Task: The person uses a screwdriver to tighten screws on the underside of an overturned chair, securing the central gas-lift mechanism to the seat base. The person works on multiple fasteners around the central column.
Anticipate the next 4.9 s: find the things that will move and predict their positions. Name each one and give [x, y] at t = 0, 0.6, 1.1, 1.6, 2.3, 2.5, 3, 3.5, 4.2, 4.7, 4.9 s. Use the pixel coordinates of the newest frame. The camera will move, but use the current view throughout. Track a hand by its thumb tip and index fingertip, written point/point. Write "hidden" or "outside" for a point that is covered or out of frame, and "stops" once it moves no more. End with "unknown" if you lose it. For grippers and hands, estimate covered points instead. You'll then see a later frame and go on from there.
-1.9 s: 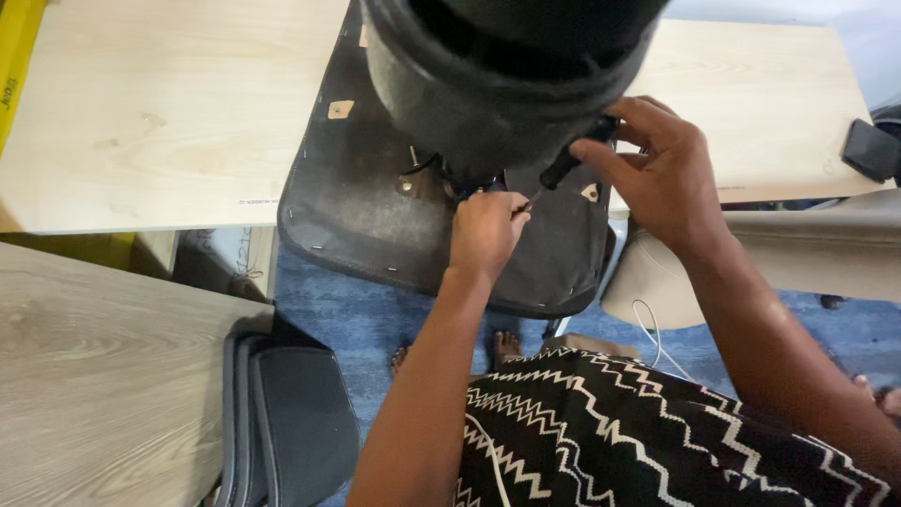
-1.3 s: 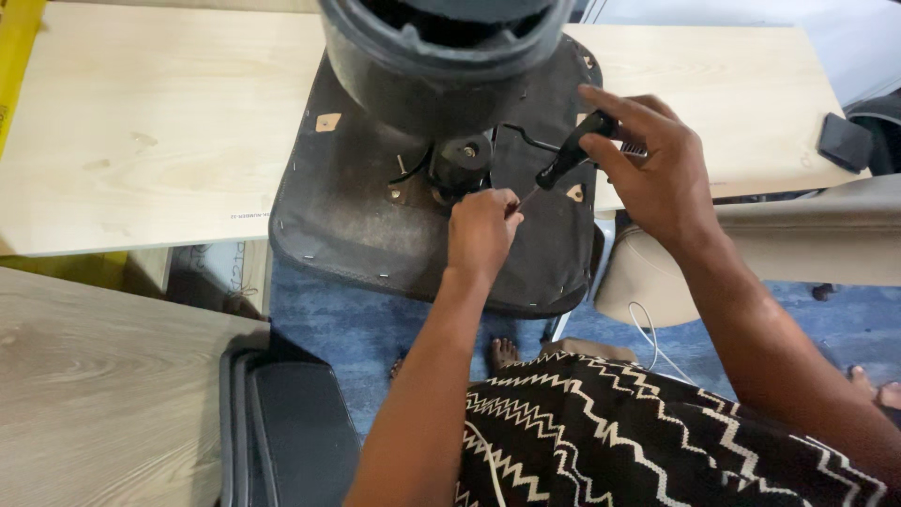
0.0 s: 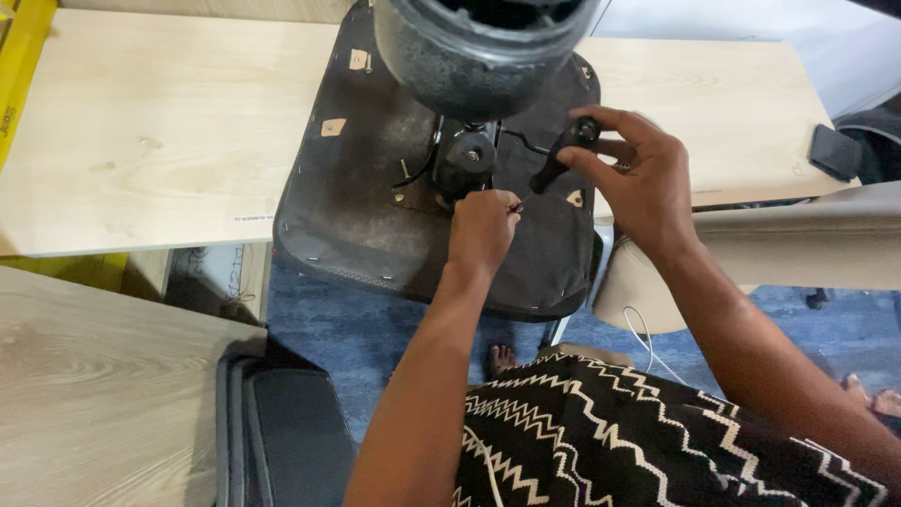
black-handled screwdriver: [558, 163] [555, 169] [544, 183] [540, 182] [536, 186] [534, 189] [524, 194] [524, 196] [547, 165] [550, 164] [552, 171]
left hand: [520, 211]/[520, 204] [522, 216]/[518, 208] [520, 218]/[512, 212] [521, 217]/[509, 208] [521, 215]/[512, 212] [521, 217]/[508, 212] [514, 216]/[507, 209] [515, 218]/[504, 214] [516, 216]/[506, 212] [522, 220]/[508, 209] [519, 211]/[513, 207]
right hand: [571, 160]/[579, 120] [563, 156]/[571, 118] [576, 153]/[578, 136] [578, 143]/[576, 106] [568, 148]/[553, 129] [568, 157]/[564, 131] [583, 152]/[573, 131] [571, 146]/[565, 128] [568, 145]/[562, 112] [584, 147]/[571, 111] [575, 147]/[570, 116]

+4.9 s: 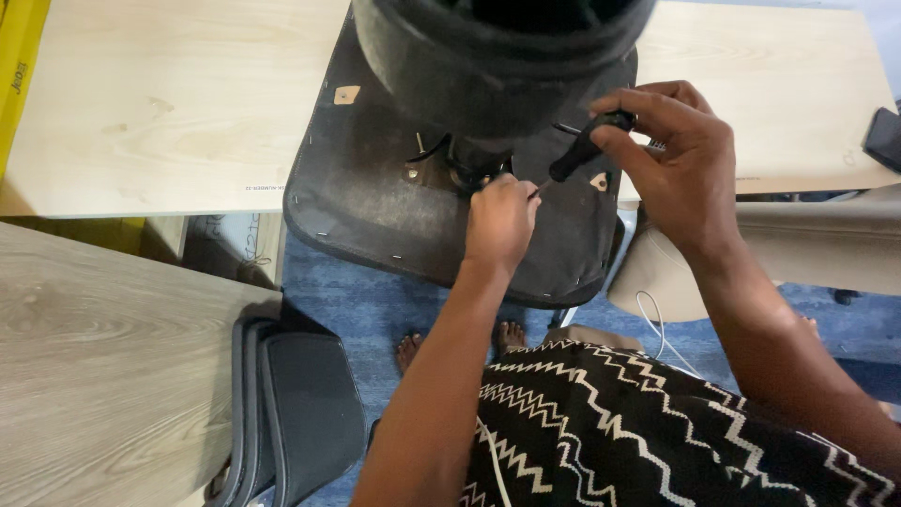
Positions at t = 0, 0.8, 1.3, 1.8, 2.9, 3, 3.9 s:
black-handled screwdriver: [577, 156] [579, 157] [581, 154] [573, 144] [567, 136] [570, 132] [581, 135]
left hand: [540, 197]/[534, 192] [547, 198]/[544, 180] [577, 173]/[562, 148] [573, 166]/[564, 134] [564, 153]/[559, 118] [566, 156]/[561, 125] [577, 165]/[582, 121]
right hand: [604, 133]/[600, 99] [603, 138]/[603, 100] [606, 135]/[602, 101] [598, 133]/[590, 86] [596, 119]/[581, 78] [601, 121]/[595, 76] [605, 127]/[598, 77]

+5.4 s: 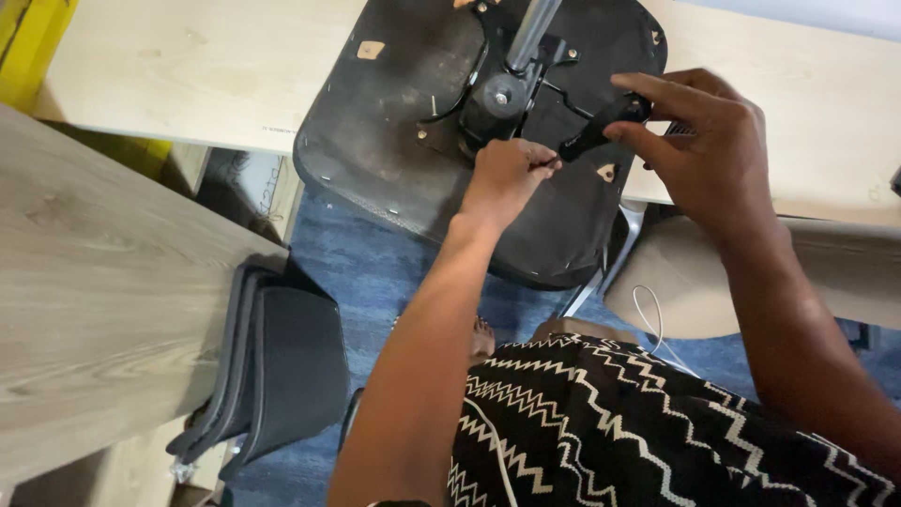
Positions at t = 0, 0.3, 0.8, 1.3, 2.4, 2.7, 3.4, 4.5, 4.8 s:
left hand: [551, 169]/[556, 159] [543, 167]/[546, 154] [535, 172]/[540, 157] [534, 177]/[537, 167] [545, 173]/[542, 169] [548, 172]/[543, 156] [550, 176]/[543, 170] stops
right hand: [615, 132]/[623, 77] [622, 126]/[618, 84] [625, 132]/[623, 76] [629, 129]/[633, 66] [621, 131]/[616, 84] [630, 128]/[631, 83] [618, 117]/[619, 63] [632, 118]/[630, 70] [618, 118]/[619, 63]

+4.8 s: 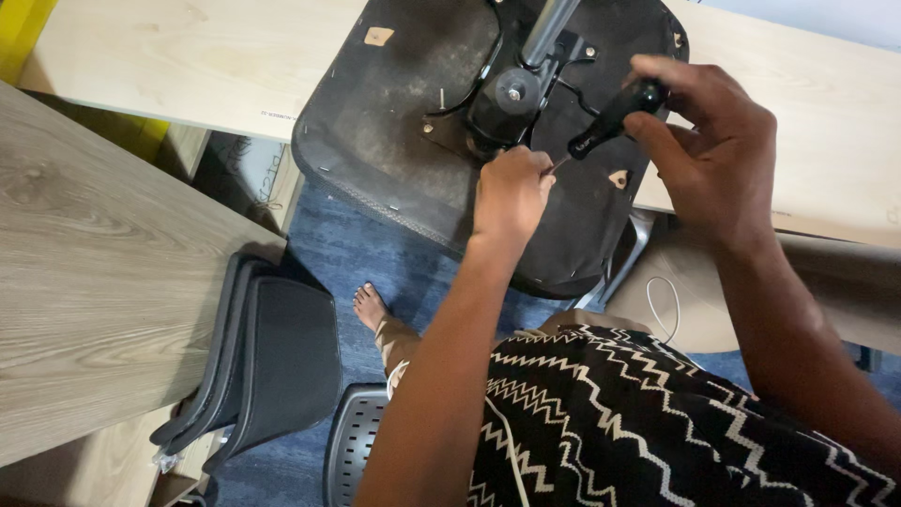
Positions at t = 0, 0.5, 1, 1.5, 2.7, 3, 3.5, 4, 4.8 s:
left hand: [552, 175]/[546, 166] [557, 168]/[558, 153] [561, 162]/[559, 154] [560, 163]/[556, 157] [586, 159]/[582, 124] [603, 155]/[586, 120] [593, 145]/[588, 106] [597, 146]/[593, 105] [602, 143]/[577, 114]
right hand: [630, 112]/[634, 54] [641, 114]/[656, 65] [627, 106]/[633, 51] [618, 122]/[632, 59] [631, 116]/[649, 58] [617, 123]/[621, 72] [624, 115]/[638, 47] [625, 127]/[646, 62] [611, 145]/[628, 79]

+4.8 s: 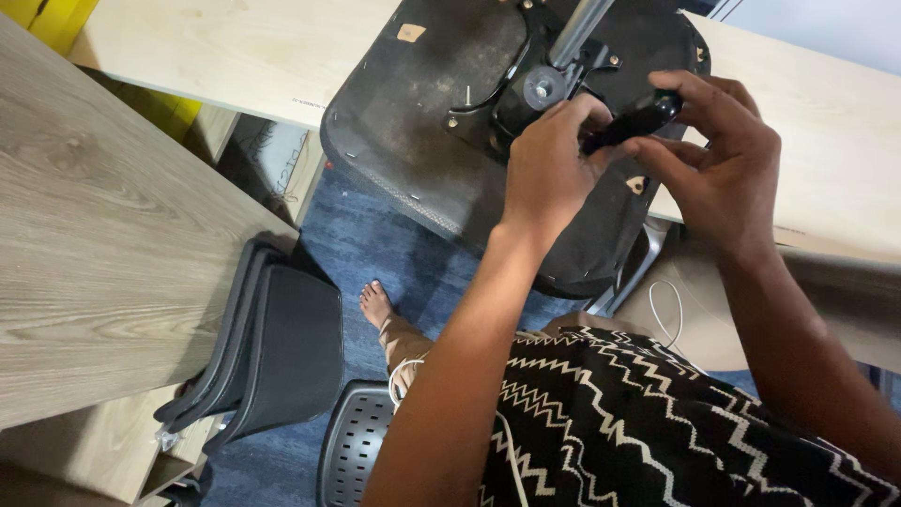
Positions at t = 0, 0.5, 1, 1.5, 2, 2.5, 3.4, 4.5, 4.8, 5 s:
black-handled screwdriver: [617, 131] [612, 115] [623, 109] [624, 112] [627, 115] [629, 115] [633, 111] [638, 126] [636, 122] [635, 116]
left hand: [625, 146]/[603, 116] [636, 109]/[652, 63] [632, 122]/[649, 70] [646, 117]/[654, 80] [577, 130]/[582, 107] [559, 165]/[558, 157] [580, 153]/[575, 147] [585, 166]/[588, 149] stops
right hand: [637, 148]/[660, 83] [620, 141]/[668, 64] [611, 146]/[604, 115] [617, 154]/[623, 113] [628, 128]/[669, 58] [623, 119]/[660, 71] [673, 102]/[678, 48] [673, 91]/[675, 57] [675, 104]/[699, 30] [666, 104]/[688, 47]

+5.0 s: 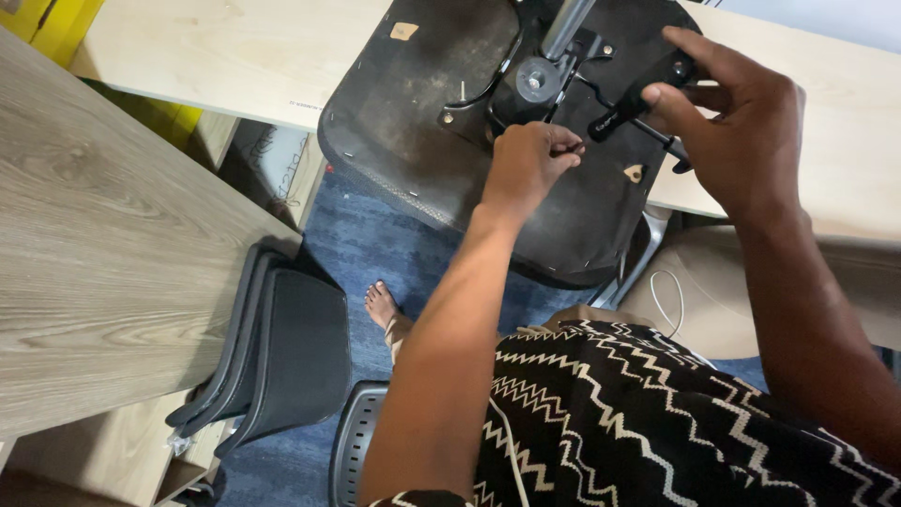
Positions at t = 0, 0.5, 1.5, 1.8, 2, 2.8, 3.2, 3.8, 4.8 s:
black-handled screwdriver: [625, 111] [623, 111] [623, 117] [623, 107] [620, 115] [625, 122] [627, 122] [629, 130] [623, 144]
left hand: [580, 159]/[581, 141] [585, 148]/[586, 129] [585, 157]/[585, 140] [592, 146]/[598, 113] [596, 148]/[587, 127] [608, 151]/[613, 112] [609, 149]/[615, 113] [615, 157]/[609, 121] [612, 167]/[605, 130]
right hand: [653, 98]/[672, 41] [660, 99]/[659, 45] [646, 104]/[658, 51] [653, 93]/[666, 31] [654, 105]/[663, 57] [666, 115]/[674, 64] [679, 109]/[685, 56] [652, 109]/[667, 73] [656, 140]/[666, 92]

